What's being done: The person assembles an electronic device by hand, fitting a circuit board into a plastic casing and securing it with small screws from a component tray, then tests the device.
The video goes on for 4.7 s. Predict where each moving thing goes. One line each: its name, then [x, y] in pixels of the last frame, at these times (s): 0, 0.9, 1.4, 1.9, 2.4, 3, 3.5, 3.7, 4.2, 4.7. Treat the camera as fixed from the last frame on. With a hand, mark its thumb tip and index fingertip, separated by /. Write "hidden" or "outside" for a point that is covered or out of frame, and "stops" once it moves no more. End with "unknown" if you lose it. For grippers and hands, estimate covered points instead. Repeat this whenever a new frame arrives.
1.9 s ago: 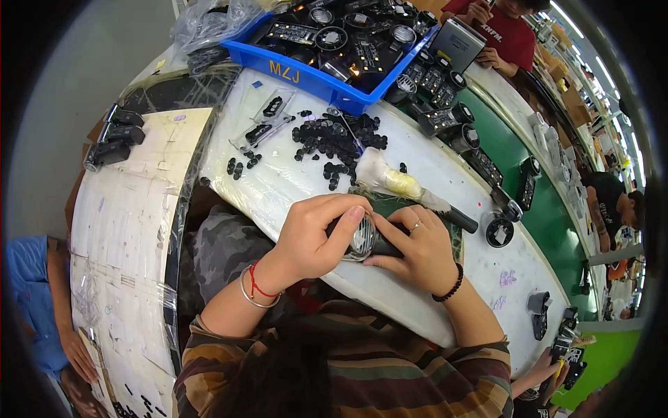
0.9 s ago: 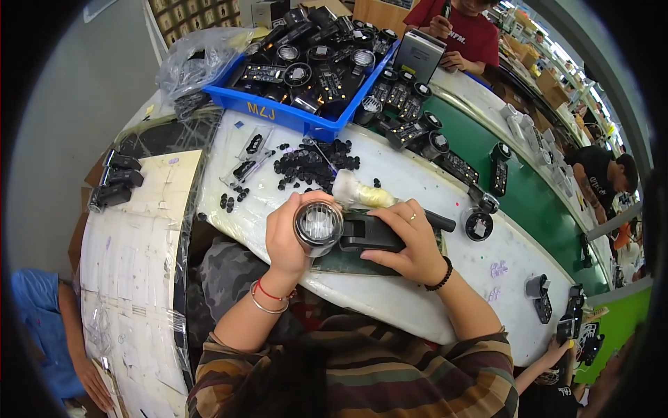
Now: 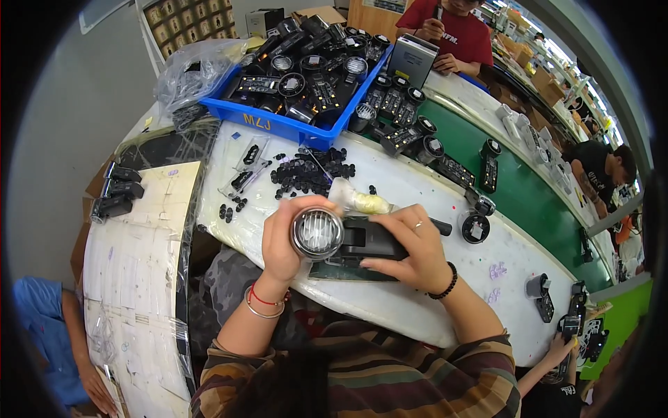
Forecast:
black handheld device with round grille head: [347, 236] [533, 190] [484, 145] [450, 119] [450, 119] hidden hidden hidden hidden hidden
black handheld device with round grille head: hidden hidden hidden hidden hidden hidden hidden [315, 90] [411, 212] [348, 245]
left hand: [275, 198]/[324, 197] [286, 195]/[321, 197] [266, 193]/[301, 197] [310, 214]/[316, 209] [300, 213]/[298, 201] [293, 209]/[288, 208] [343, 104]/[310, 86] [334, 101]/[300, 90] [402, 265]/[395, 200] [314, 219]/[325, 208]
right hand: [365, 263]/[373, 219] [517, 192]/[508, 182] [488, 126]/[483, 145] [468, 118]/[468, 113] [378, 253]/[378, 229] [381, 244]/[380, 231] [390, 237]/[389, 227] [392, 233]/[393, 221] [428, 204]/[396, 195] [345, 273]/[343, 226]

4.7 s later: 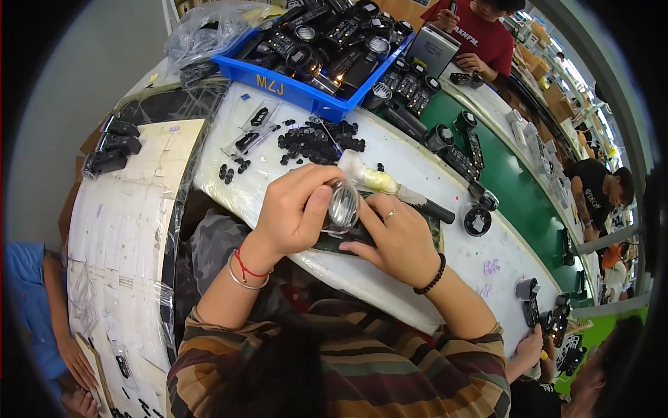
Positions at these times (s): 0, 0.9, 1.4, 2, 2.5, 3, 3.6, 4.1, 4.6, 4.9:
black handheld device with round grille head: [357, 217] [335, 216] [340, 216] [357, 225] [355, 223] [356, 223] [345, 222] [346, 226] [355, 227] [356, 226]
hammer with padded, taped head: [380, 182] [380, 182] [380, 182] [382, 180] [474, 280] [459, 287] [402, 272] [397, 258] [426, 270] [420, 226]
left hand: [328, 185]/[339, 176] [312, 193]/[326, 187] [315, 190]/[329, 194] [313, 191]/[328, 194] [317, 201]/[331, 202] [318, 204]/[332, 203] [321, 206]/[332, 203] [317, 205]/[327, 203] [314, 208]/[327, 204] [313, 209]/[323, 202]
right hand: [347, 247]/[353, 198] [346, 249]/[346, 204] [345, 261]/[345, 198] [415, 207]/[417, 191] [465, 311]/[457, 308] [455, 310]/[446, 309] [421, 304]/[424, 283] [419, 292]/[421, 274] [445, 302]/[446, 289] [439, 260]/[446, 245]

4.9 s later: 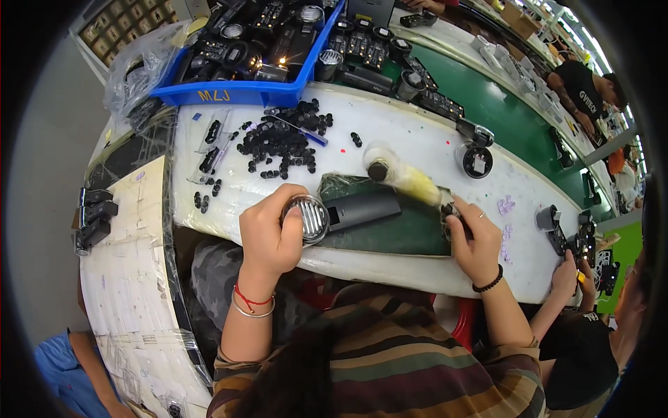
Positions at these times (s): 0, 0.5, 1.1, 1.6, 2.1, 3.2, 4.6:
black handheld device with round grille head: [342, 213] [332, 209] [321, 179] [332, 153] [109, 227] [92, 250] [92, 250]
hammer with padded, taped head: [417, 185] [364, 148] [365, 132] stops
clear plastic cover panel: [209, 160] [209, 160] [209, 160] [209, 160] [209, 160] [203, 176] [348, 224]
left hand: [294, 207]/[304, 196] [284, 204]/[293, 193] [222, 158]/[268, 109] [359, 202]/[333, 146] [117, 211]/[117, 211] [204, 177]/[195, 164] [265, 86]/[249, 59]
right hand: [450, 216]/[452, 198] [407, 173]/[406, 154] [345, 217]/[347, 154] [351, 164]/[329, 164] [370, 153]/[357, 154] [302, 166]/[292, 162] [369, 236]/[364, 219]

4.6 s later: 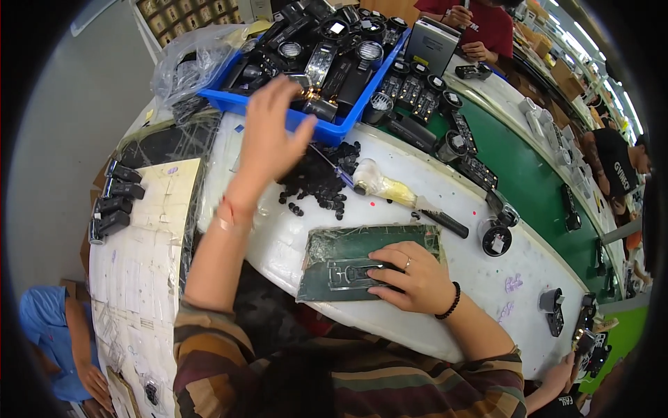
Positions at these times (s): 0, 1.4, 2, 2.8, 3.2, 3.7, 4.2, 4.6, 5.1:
black handheld device with round grille head: hidden [345, 281] [333, 272] [342, 282] [329, 279] [330, 283] [325, 283] [340, 287] [350, 284]
hammer with padded, taped head: [397, 191] [397, 191] [397, 191] [398, 183] [452, 302] [429, 275] [404, 276] [439, 288] [446, 271]
left hand: [308, 122]/[297, 91] [308, 246]/[329, 243] [298, 247]/[322, 244] [305, 247]/[323, 242] stops
right hand: [375, 290]/[374, 274] [362, 288]/[349, 250] [358, 289]/[342, 249] [420, 205]/[423, 187] [471, 320]/[458, 319] [447, 298]/[439, 293] [425, 298]/[422, 296] [438, 302]/[432, 300] [461, 287]/[459, 289]

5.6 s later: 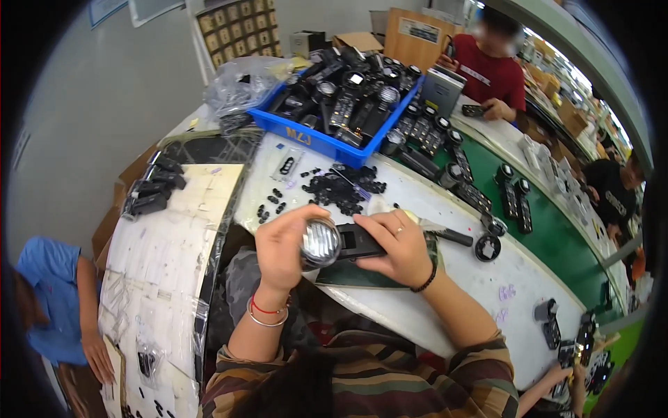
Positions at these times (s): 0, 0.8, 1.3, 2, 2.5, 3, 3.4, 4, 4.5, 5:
black handheld device with round grille head: [344, 241] [185, 210] [142, 219] stops
black handheld device with round grille head: hidden hidden hidden hidden hidden hidden hidden [337, 102] [361, 238] [358, 261]
clear plastic cover panel: [287, 165] [287, 165] [287, 165] [342, 269] [361, 267] [365, 271] [362, 276] [359, 274] [359, 274] hidden
left hand: [293, 214]/[322, 209] [199, 205]/[199, 207] [212, 163]/[203, 150] [329, 284]/[335, 256] [361, 282]/[368, 248] [361, 284]/[365, 263] [359, 191]/[357, 178] [345, 111]/[317, 98] [348, 254]/[349, 202] [348, 255]/[345, 238]
right hand: [358, 261]/[357, 218] [381, 229]/[373, 227] [368, 238]/[364, 238] [321, 213]/[326, 208] [374, 266]/[379, 261] [384, 272]/[384, 265] [380, 282]/[382, 268] [382, 275]/[382, 247] [375, 270]/[378, 224] [371, 280]/[362, 243]

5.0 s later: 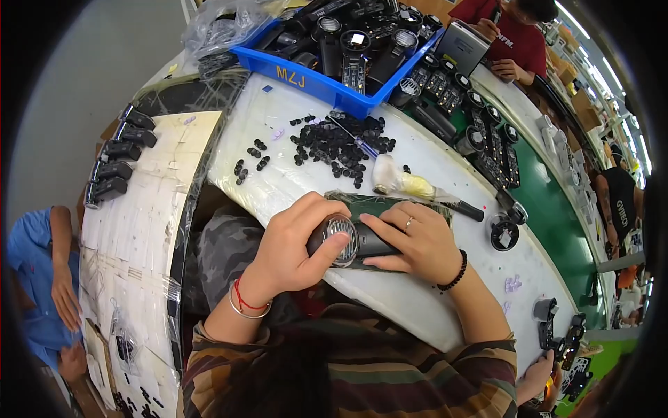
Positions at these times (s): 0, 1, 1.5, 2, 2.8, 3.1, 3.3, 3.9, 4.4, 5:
black handheld device with round grille head: [357, 240] [361, 243] [359, 242] [356, 244] [355, 246] [356, 239] [358, 240] [351, 221] stops
hammer with padded, taped head: [416, 186] [416, 185] [451, 292] [438, 254] [428, 261] [416, 265] [418, 265] [407, 176] stops
left hand: [346, 236]/[343, 212] [329, 237]/[335, 215] [335, 237]/[338, 215] [334, 237]/[334, 216] [333, 237]/[334, 216] [334, 235]/[335, 214] [333, 237]/[335, 215] [320, 207]/[326, 192] [312, 241]/[334, 190] [343, 235]/[323, 199]
right hand: [370, 260]/[363, 216] [430, 194]/[430, 181] [463, 295]/[449, 295] [448, 263]/[441, 269] [443, 265]/[437, 274] [436, 270]/[436, 276] [442, 267]/[441, 271] [401, 208]/[415, 178] [355, 269]/[361, 206] [369, 231]/[362, 187]

